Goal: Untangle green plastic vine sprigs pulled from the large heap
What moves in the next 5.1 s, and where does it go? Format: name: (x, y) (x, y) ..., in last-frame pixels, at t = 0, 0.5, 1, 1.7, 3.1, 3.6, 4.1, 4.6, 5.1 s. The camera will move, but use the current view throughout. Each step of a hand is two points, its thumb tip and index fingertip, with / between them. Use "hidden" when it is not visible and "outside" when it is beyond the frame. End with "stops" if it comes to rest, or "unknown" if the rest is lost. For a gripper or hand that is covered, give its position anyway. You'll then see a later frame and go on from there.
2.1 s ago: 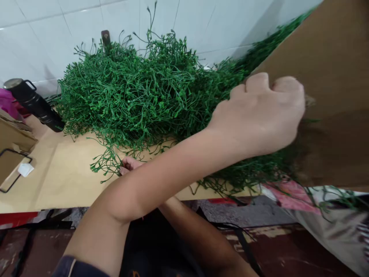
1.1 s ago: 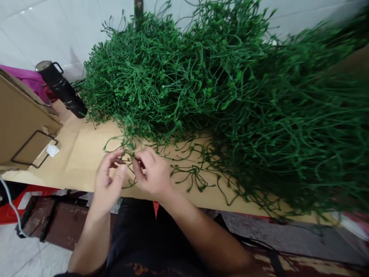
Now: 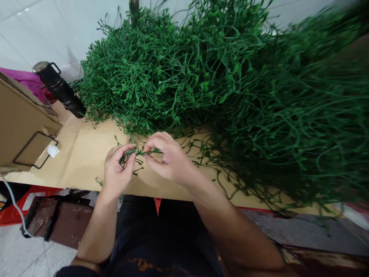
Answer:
green plastic vine sprig: (131, 155) (135, 157) (138, 157) (142, 155) (158, 159) (156, 159) (140, 175) (156, 161) (153, 162)
left hand: (135, 155)/(136, 147) (138, 156)/(142, 149) (137, 158)/(145, 145) (139, 156)/(141, 148) (150, 159)/(156, 154) (150, 161)/(154, 158) (135, 165)/(141, 164) (151, 159)/(155, 156) (150, 159)/(154, 158)
right hand: (146, 155)/(146, 155) (151, 154)/(148, 155) (142, 159)/(145, 155) (159, 148)/(156, 150) (183, 150)/(173, 141) (167, 153)/(169, 154) unknown

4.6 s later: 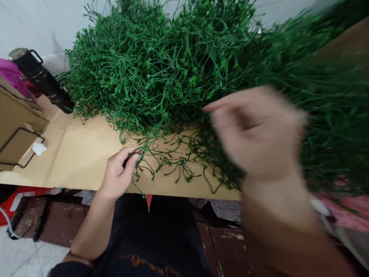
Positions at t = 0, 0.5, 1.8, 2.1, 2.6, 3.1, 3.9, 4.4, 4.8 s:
green plastic vine sprig: (142, 159) (138, 161) (131, 158) (135, 158) (136, 159) (128, 178) (132, 165) (125, 165) (123, 167)
left hand: (136, 157)/(141, 154) (136, 157)/(140, 156) (128, 155)/(133, 159) (132, 155)/(136, 160) (135, 161)/(138, 166) (128, 179)/(133, 182) (129, 170)/(134, 176) (122, 165)/(126, 170) (120, 162)/(125, 167)
right hand: (188, 126)/(180, 128) (145, 161)/(152, 162) unknown

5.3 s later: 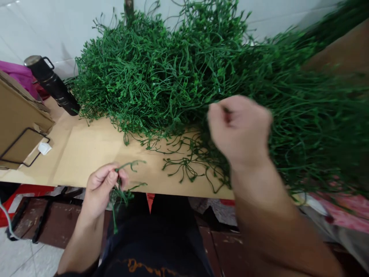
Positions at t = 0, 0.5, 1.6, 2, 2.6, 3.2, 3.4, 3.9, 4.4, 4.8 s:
green plastic vine sprig: (121, 183) (133, 160) (140, 159) (141, 160) (149, 153) (151, 155) (146, 153) (140, 155) (148, 156) (142, 154)
left hand: (120, 169)/(128, 173) (127, 144)/(131, 145) (137, 148)/(139, 152) (140, 155)/(137, 158) (147, 154)/(144, 162) (150, 155)/(144, 168) (145, 160)/(142, 173) (140, 156)/(135, 166) (150, 156)/(144, 167) (144, 152)/(139, 164)

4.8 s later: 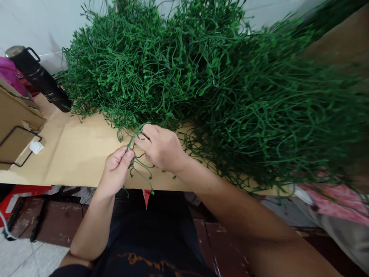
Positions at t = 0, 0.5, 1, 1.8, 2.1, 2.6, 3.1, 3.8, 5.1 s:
green plastic vine sprig: (133, 152) (120, 156) (132, 147) (122, 154) (110, 154) (124, 153) (127, 155) (106, 154) (101, 158)
left hand: (134, 150)/(130, 163) (117, 150)/(120, 160) (134, 143)/(134, 148) (125, 141)/(124, 147) (109, 134)/(107, 140) (129, 146)/(127, 147) (127, 146)/(129, 148) (104, 133)/(103, 143) (94, 131)/(96, 143)
right hand: (133, 142)/(136, 146) (187, 89)/(186, 108) unknown

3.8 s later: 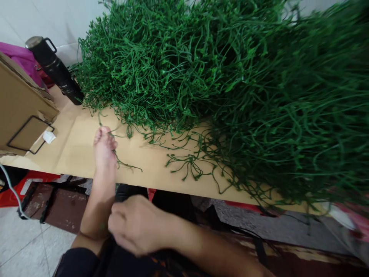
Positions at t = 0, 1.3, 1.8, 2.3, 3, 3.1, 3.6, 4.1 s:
green plastic vine sprig: (114, 148) (109, 152) (87, 140) (76, 181) hidden hidden hidden hidden
green plastic vine sprig: (188, 162) (188, 162) (188, 162) (186, 159) (154, 153) (156, 154) (148, 142) (143, 138)
left hand: (114, 127)/(111, 137) (104, 124)/(105, 137) (73, 127)/(74, 129) (69, 192)/(75, 191) (156, 165)/(157, 143) (159, 155)/(160, 141) (147, 144)/(149, 135) (134, 130)/(137, 126)

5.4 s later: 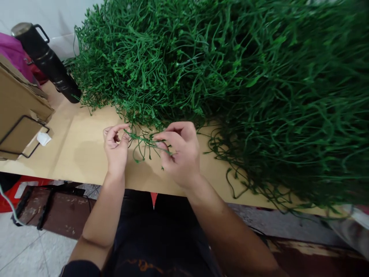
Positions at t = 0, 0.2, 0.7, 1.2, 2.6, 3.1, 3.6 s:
green plastic vine sprig: (144, 142) (164, 133) (143, 146) (153, 149) (158, 149) (157, 151) (155, 151)
left hand: (129, 131)/(126, 127) (123, 131)/(121, 129) (146, 137)/(150, 134) (153, 144)/(158, 150) (157, 145)/(157, 155) (158, 148)/(157, 156) (160, 150)/(159, 144)
right hand: (164, 141)/(155, 139) (181, 131)/(173, 126) (148, 162)/(143, 157) (157, 139)/(152, 142) (165, 136)/(163, 143) (170, 132)/(167, 142) (162, 141)/(168, 149)

